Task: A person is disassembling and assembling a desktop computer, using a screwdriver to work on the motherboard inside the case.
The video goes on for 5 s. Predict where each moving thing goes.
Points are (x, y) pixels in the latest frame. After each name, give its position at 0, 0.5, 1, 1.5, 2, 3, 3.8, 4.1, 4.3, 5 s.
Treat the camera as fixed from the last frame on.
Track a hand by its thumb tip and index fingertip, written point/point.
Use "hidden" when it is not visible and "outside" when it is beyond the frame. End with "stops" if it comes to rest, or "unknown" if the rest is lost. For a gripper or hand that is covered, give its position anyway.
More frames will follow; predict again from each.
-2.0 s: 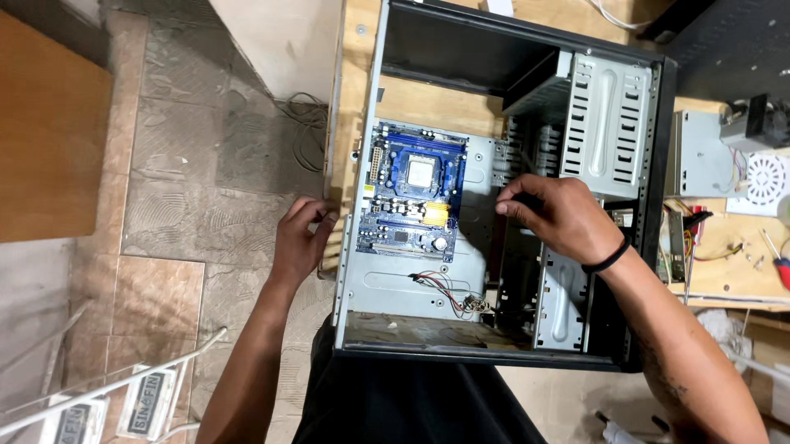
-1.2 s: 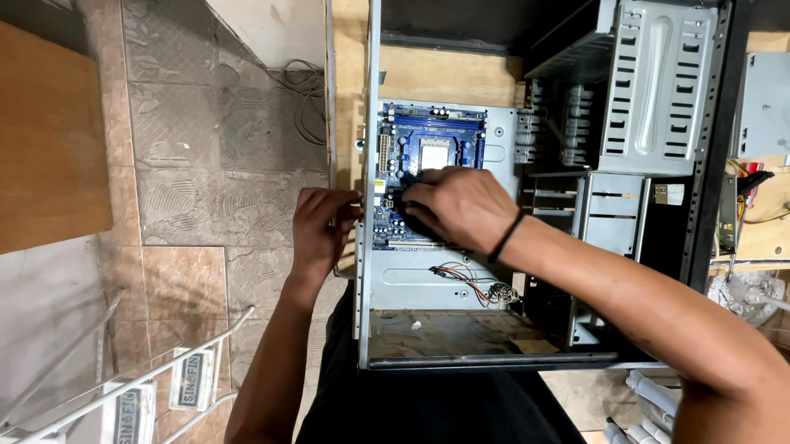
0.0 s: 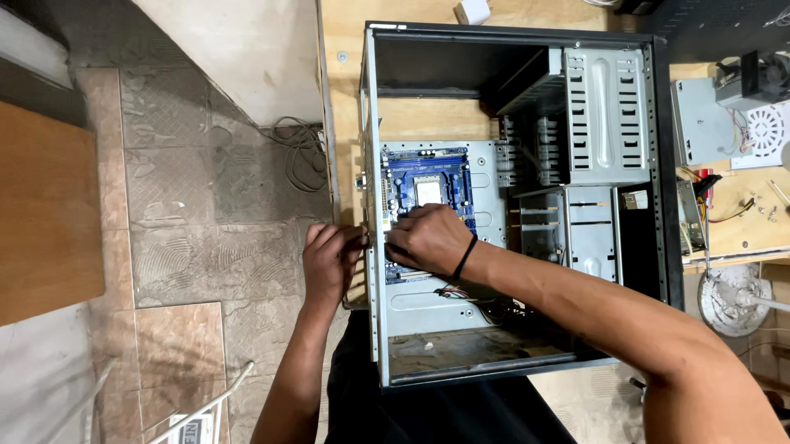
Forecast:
left hand: (364, 240)/(364, 232) (365, 240)/(366, 227) (364, 239)/(365, 221) (365, 251)/(370, 222) (363, 251)/(369, 227) (364, 243)/(363, 246) (360, 239)/(361, 226) (358, 239)/(359, 220) (361, 233)/(366, 213) (365, 240)/(361, 210)
right hand: (390, 247)/(398, 242) (398, 245)/(408, 240) (441, 169)/(444, 166) (441, 170)/(448, 166) (441, 166)/(447, 160) (443, 167)/(450, 158) (450, 157)/(451, 156) (517, 94)/(512, 102) (499, 118)/(498, 125) (493, 129)/(478, 141)

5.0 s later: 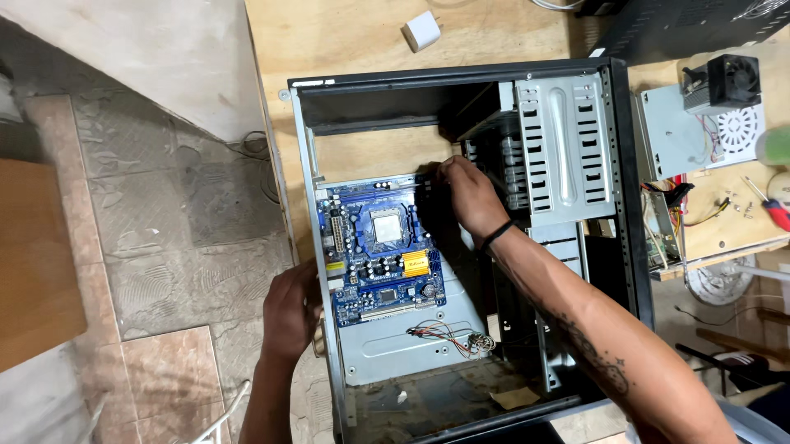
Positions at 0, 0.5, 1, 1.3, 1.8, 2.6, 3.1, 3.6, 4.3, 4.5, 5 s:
left hand: (323, 299)/(320, 262) (319, 298)/(324, 266) (322, 289)/(323, 270) (324, 295)/(325, 269) (325, 293)/(326, 270) (331, 292)/(330, 264) (345, 293)/(334, 260) (330, 288)/(330, 262) (323, 288)/(328, 266) (326, 284)/(331, 271) (332, 290)/(333, 270)
right hand: (451, 165)/(437, 176) (452, 193)/(444, 207) (444, 197)/(436, 211) (442, 199)/(431, 210) (445, 209)/(435, 221) (431, 212)/(425, 219) (428, 205)/(425, 192) (426, 178)/(429, 183) (403, 166)/(406, 160) (409, 200)/(414, 199) (375, 187)/(380, 186)

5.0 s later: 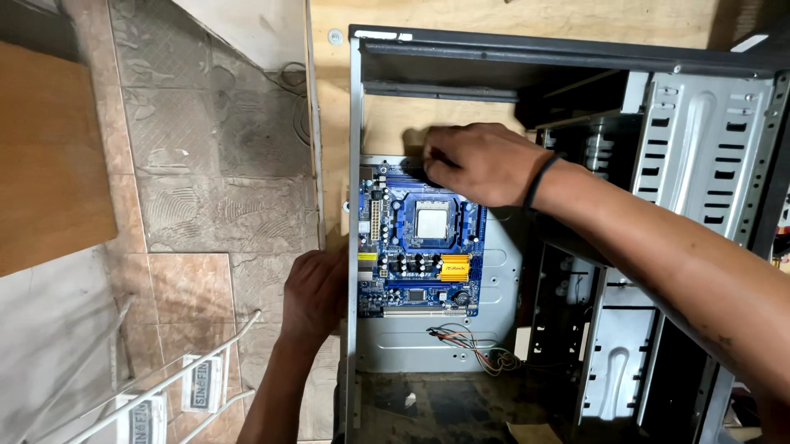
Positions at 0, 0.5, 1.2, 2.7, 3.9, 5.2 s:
blue motherboard: (421, 243) (423, 241) (423, 243) (424, 241) (427, 241) (430, 268)
left hand: (354, 271)/(359, 250) (351, 269)/(354, 249) (352, 268)/(355, 248) (350, 267)/(353, 244) (352, 269)/(355, 246) (497, 330)/(522, 327)
right hand: (427, 170)/(431, 166) (402, 148)/(412, 158) (396, 156)/(411, 152) (377, 162)/(384, 160) (380, 166)/(396, 165) (506, 310)/(499, 325)

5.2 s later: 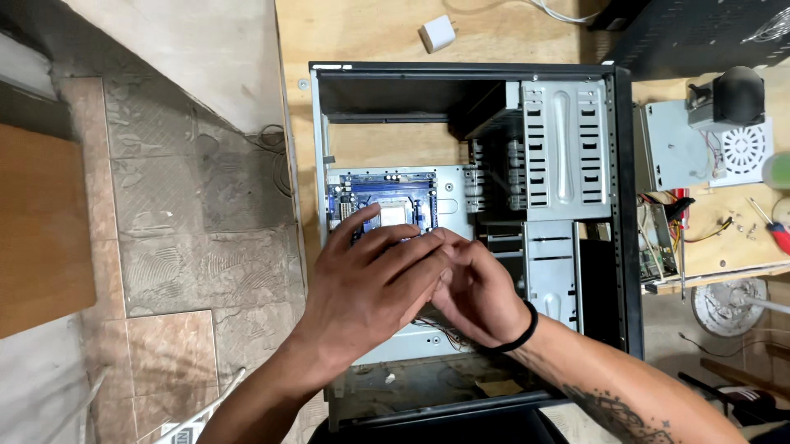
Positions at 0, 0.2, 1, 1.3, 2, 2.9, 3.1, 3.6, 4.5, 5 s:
blue motherboard: (384, 228) (384, 228) (388, 241) (389, 241) (388, 248) (386, 245) stops
left hand: (436, 262)/(447, 246) (425, 271)/(456, 256) (322, 269)/(322, 255) (331, 271)/(326, 253) (325, 273)/(330, 256) (335, 272)/(336, 251) (334, 272)/(336, 249) (338, 278)/(333, 248) (330, 273)/(328, 248) (329, 270)/(327, 247)
right hand: (445, 253)/(440, 262) (442, 263)/(444, 273) (423, 212)/(430, 219) (399, 153)/(427, 189) (401, 152)/(400, 153) (396, 200)/(395, 170) (396, 201)/(399, 176) (400, 133)/(399, 137) (438, 175)/(440, 176) (439, 177)/(434, 174)

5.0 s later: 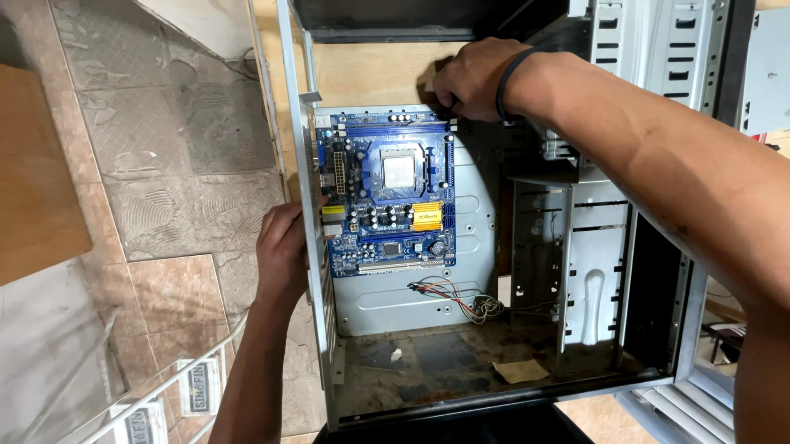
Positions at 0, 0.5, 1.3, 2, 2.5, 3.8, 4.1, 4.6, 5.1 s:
left hand: (326, 225)/(322, 199) (318, 228)/(320, 198) (320, 225)/(323, 201) (249, 218)/(265, 194) (549, 237)/(541, 225) (741, 146)/(786, 96) (685, 155)/(707, 115) (682, 202)/(689, 164) outside
right hand: (459, 109)/(453, 106) (458, 110)/(455, 99) (460, 105)/(459, 106) (526, 140)/(505, 136) (535, 192)/(545, 182) outside outside outside outside

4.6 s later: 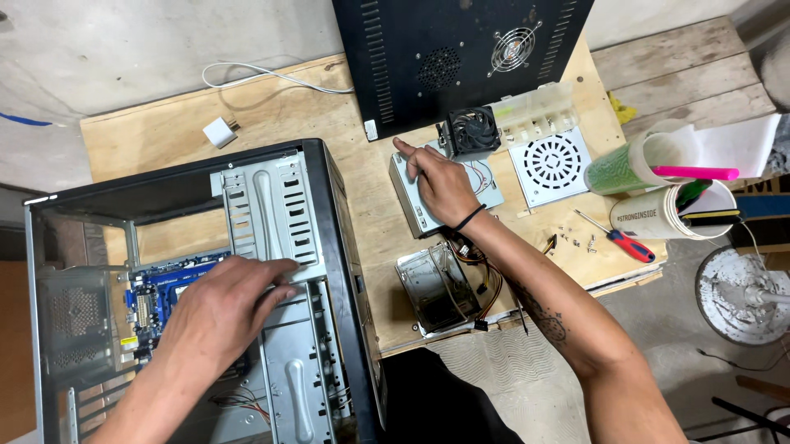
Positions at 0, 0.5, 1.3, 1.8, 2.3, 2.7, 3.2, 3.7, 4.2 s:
long screwdriver with translucent red handle: (508, 263) (508, 263) (508, 263) (508, 263) (510, 272) (589, 286) (444, 260) (342, 275) (220, 320)
small metal screw: hidden hidden hidden hidden hidden hidden (320, 278) (202, 285) (123, 289)
left hand: (293, 297)/(294, 270) (338, 285)/(343, 264) (484, 316)/(482, 313) (476, 306)/(473, 299) (459, 297)/(465, 284) (418, 281)/(424, 270) (313, 280)/(324, 267) (194, 290)/(203, 272) (112, 293)/(126, 276)
right hand: (431, 178)/(418, 179) (458, 177)/(444, 169) (469, 306)/(466, 304) (516, 258)/(517, 246) (495, 251)/(506, 253) (627, 292)/(625, 272) (492, 266)/(477, 246) (386, 281)/(380, 255) (259, 328)/(256, 310)

